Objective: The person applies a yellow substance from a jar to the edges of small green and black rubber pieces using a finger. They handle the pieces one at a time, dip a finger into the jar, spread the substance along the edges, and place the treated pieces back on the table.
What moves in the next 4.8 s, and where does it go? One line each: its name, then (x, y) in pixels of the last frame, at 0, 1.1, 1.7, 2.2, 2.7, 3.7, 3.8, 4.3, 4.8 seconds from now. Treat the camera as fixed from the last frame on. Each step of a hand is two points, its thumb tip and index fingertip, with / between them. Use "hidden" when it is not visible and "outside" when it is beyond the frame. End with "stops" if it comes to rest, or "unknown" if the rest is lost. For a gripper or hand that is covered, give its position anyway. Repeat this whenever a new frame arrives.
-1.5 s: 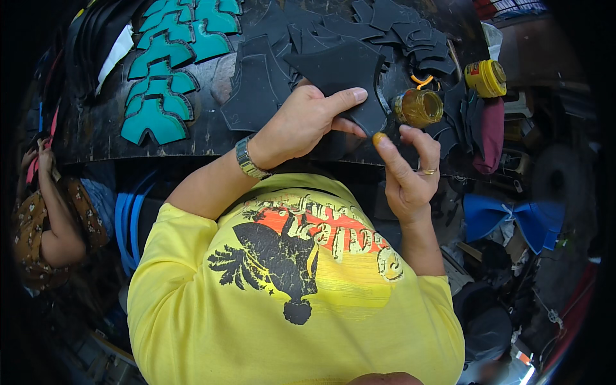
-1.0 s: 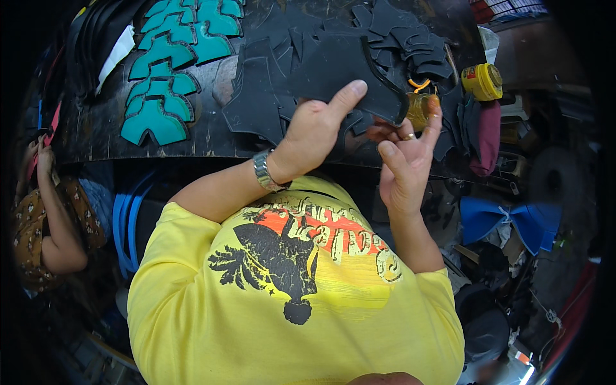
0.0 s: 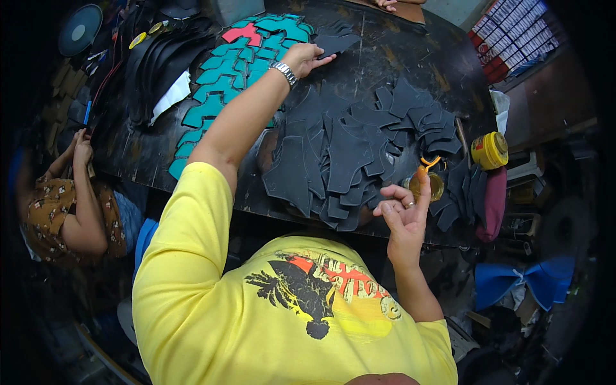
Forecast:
black rubber piece: (334, 44) (334, 41) (334, 39) (336, 37) (339, 35) (339, 41) (340, 41) (336, 25) (335, 34)
small stack of black rubber pieces: (335, 30) (335, 30) (335, 30) (335, 30) (335, 30) (335, 30) (342, 35) (343, 20) (342, 27)
left hand: (322, 48)/(322, 47) (330, 48)/(313, 42) (330, 47)/(328, 49) (333, 45)/(320, 41) (332, 44)/(326, 44) (332, 47)/(329, 49) (333, 47)/(331, 49) (329, 36)/(328, 38) (324, 46)/(326, 49)

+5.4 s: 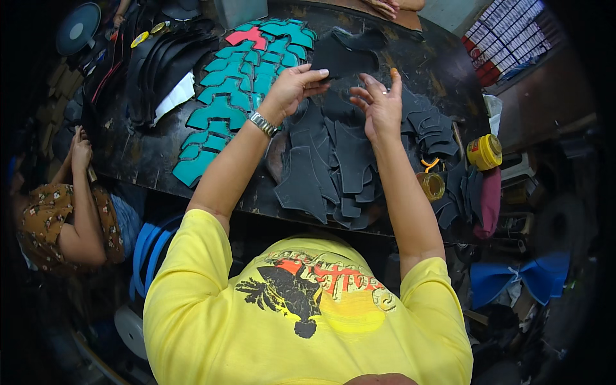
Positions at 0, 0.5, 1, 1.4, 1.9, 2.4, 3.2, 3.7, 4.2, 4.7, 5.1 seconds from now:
black rubber piece: (342, 60) (353, 76) (351, 77) (352, 73) (354, 74) (334, 47) (334, 46) (334, 42) (336, 43) hidden hidden
small stack of black rubber pieces: (354, 48) (367, 67) (364, 69) (361, 69) (358, 69) (334, 40) (340, 41) (340, 38) (342, 50) stops
left hand: (323, 71)/(325, 71) (331, 87)/(331, 91) (330, 89)/(327, 93) (329, 83)/(326, 92) (335, 88)/(330, 98) (327, 58)/(323, 61) (333, 52)/(329, 55) (331, 47)/(327, 51) (331, 59)/(321, 57) (336, 158)/(346, 133) (328, 154)/(352, 114)
right hand: (368, 83)/(392, 71) (364, 88)/(385, 65) (368, 89)/(388, 67) (366, 90)/(387, 70) (366, 89)/(388, 69) (362, 107)/(387, 82) (346, 149)/(359, 112) (345, 150)/(357, 115) (362, 140)/(384, 110) (457, 159)/(438, 154) (424, 181)/(431, 177)

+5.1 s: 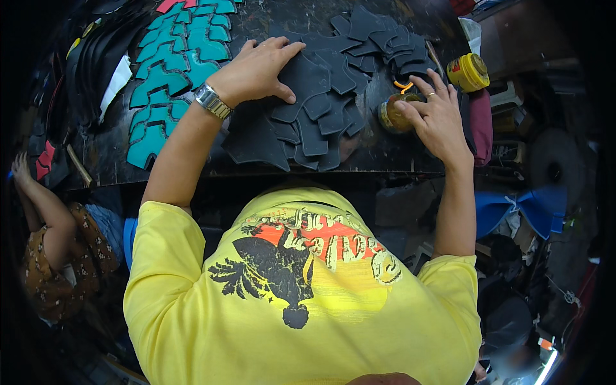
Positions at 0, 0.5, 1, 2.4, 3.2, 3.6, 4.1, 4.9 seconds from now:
black rubber piece: (306, 79) (303, 74) (342, 102) (320, 91) (344, 98) outside outside hidden
left hand: (283, 92)/(302, 44) (302, 76)/(301, 32) (343, 104)/(336, 81) (335, 100)/(344, 99) (342, 107)/(337, 82) (265, 16)/(257, 1) outside (263, 98)/(251, 60)
right hand: (401, 105)/(409, 101) (424, 127)/(424, 112) (389, 128)/(391, 92) (380, 140)/(374, 120) (372, 119)/(421, 80) (351, 132)/(399, 87) (340, 154)/(377, 116) (423, 134)/(410, 115)

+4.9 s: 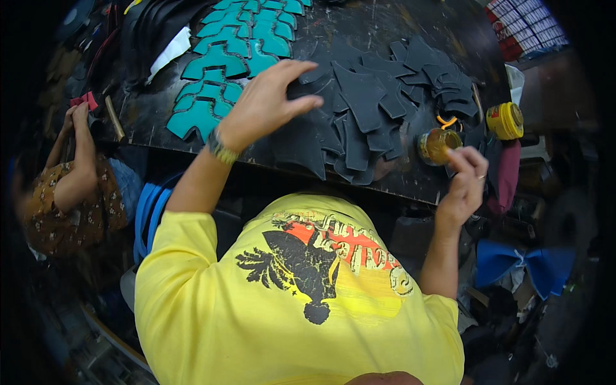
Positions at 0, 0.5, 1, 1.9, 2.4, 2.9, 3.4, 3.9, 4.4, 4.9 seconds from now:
black rubber piece: (360, 94) (360, 94) (367, 90) (403, 113) (384, 120) (382, 122) (371, 107) (366, 102) (365, 102) (360, 90)
left hand: (317, 102)/(312, 64) (319, 136)/(302, 91) (359, 97)/(360, 65) (388, 109)/(393, 82) (389, 137)/(394, 138) (388, 136)/(394, 136) (375, 116)/(383, 127) (376, 116)/(384, 126) (375, 112)/(382, 125) (368, 97)/(378, 105)
right hand: (455, 170)/(447, 151) (437, 135)/(448, 137) (460, 165)/(463, 154) (408, 149)/(452, 111) (423, 143)/(427, 112) (408, 148)/(410, 118) (407, 179)/(410, 172) (422, 171)/(417, 151) (413, 167)/(404, 145) (390, 169)/(427, 133)

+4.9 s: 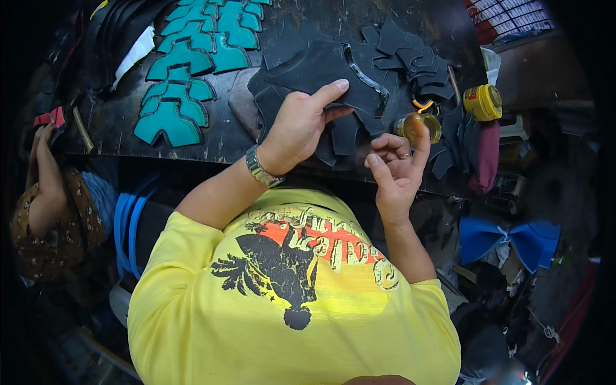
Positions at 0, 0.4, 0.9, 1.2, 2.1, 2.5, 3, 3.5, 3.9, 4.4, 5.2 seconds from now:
black rubber piece: (332, 77) (360, 89) outside outside stops
black rubber piece: hidden hidden (357, 65) (357, 65) (357, 68) (364, 68) (385, 75) (388, 125) (378, 121) (381, 127) (376, 124)
left hand: (340, 84)/(352, 92) (344, 97)/(349, 89) (282, 5)/outside outside (341, 64)/(332, 43) (350, 76)/(337, 50) (363, 68)/(361, 52) (370, 113)/(372, 99) (380, 141)/(388, 129) (381, 149)/(387, 143) (377, 141)/(381, 147)
right hand: (367, 158)/(405, 119) (371, 117)/(411, 85) (354, 118)/(398, 83) (351, 129)/(388, 98) (389, 127)/(391, 106) (433, 121)/(431, 120) (446, 144)/(445, 132) (411, 159)/(446, 126) (407, 155)/(438, 125) (411, 146)/(424, 118) (397, 167)/(401, 150)

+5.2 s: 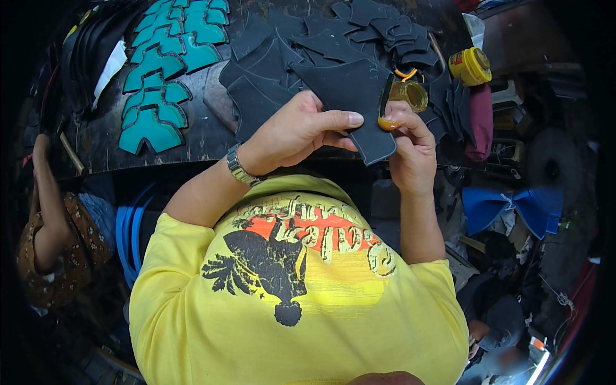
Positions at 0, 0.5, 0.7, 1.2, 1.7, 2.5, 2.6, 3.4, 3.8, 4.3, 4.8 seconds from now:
black rubber piece: (351, 96) (338, 77) (336, 76) (334, 75) (332, 72) (347, 75) (336, 72) outside outside stops
black rubber piece: hidden hidden hidden hidden hidden hidden hidden (332, 44) (332, 44) (348, 50) (372, 47)
left hand: (357, 115)/(363, 121) (349, 100)/(357, 98) (347, 98)/(356, 96) (346, 96)/(355, 92) (345, 89)/(355, 88) (319, 89)/(319, 73) (304, 84)/(304, 69) outside (297, 20)/(285, 5) (342, 55)/(322, 30) (358, 58)/(353, 51)
right hand: (385, 140)/(385, 121) (399, 138)/(400, 125) (392, 143)/(385, 129) (376, 142)/(380, 116) (363, 151)/(351, 132) (362, 100)/(409, 58) (354, 99)/(403, 53) (340, 118)/(375, 67) (393, 102)/(408, 66) (438, 113)/(428, 97) (448, 107)/(461, 78)

